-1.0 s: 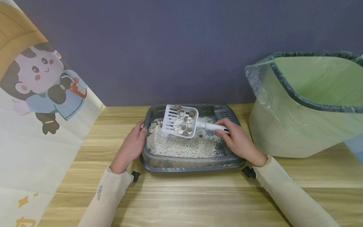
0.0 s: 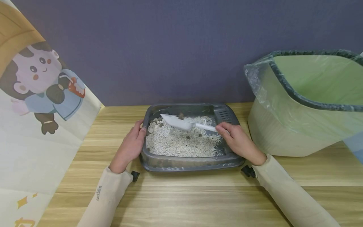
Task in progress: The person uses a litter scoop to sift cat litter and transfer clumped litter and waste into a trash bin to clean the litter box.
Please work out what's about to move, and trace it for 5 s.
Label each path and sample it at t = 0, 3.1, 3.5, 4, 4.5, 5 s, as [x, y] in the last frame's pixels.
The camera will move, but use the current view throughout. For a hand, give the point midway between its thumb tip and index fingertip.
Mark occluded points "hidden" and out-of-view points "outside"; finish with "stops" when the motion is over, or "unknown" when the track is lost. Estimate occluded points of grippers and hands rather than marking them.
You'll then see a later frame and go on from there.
white slotted litter scoop: [186, 124] hidden [207, 133] [203, 121] [190, 121] [177, 124]

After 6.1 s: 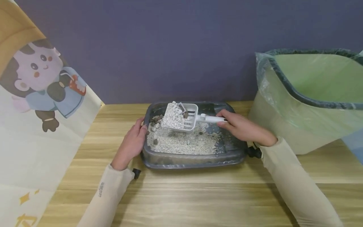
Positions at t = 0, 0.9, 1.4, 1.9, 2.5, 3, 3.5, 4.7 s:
white slotted litter scoop: [189, 117] [190, 110] [192, 102] [192, 102] [191, 112] [188, 119] [188, 120] [190, 115]
right hand: [219, 122] [223, 121] [225, 115] [225, 114] [223, 119] [222, 125] [222, 124] [224, 121]

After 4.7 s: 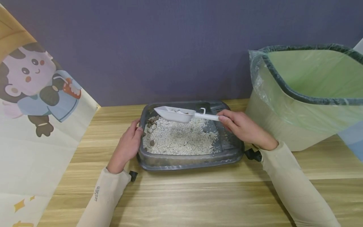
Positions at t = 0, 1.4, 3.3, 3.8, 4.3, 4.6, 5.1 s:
white slotted litter scoop: [185, 115] [186, 115] hidden hidden hidden [192, 122] [180, 140]

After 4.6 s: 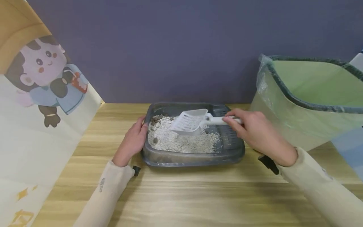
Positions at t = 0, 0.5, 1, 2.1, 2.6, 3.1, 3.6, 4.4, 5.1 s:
white slotted litter scoop: [199, 120] [186, 137] [182, 138] [175, 141] [171, 136] [177, 127] [189, 110] [195, 117] [201, 121]
right hand: [228, 120] [205, 130] [201, 132] [197, 144] [195, 135] [206, 130] [217, 122] [227, 127] [229, 128]

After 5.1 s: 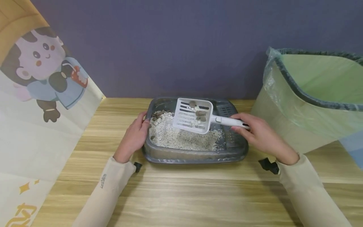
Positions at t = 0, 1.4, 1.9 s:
white slotted litter scoop: [204, 118] outside [357, 68]
right hand: [233, 125] outside outside

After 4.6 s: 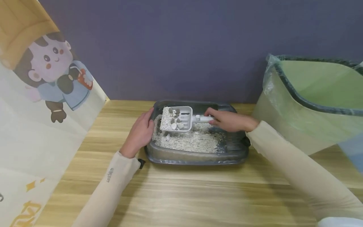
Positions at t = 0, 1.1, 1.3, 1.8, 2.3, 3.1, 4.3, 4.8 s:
white slotted litter scoop: [185, 119] [199, 119] [200, 121] [201, 118] [197, 126] [202, 123] hidden hidden
right hand: [208, 121] [229, 126] [228, 127] [226, 127] [225, 132] [233, 130] unknown

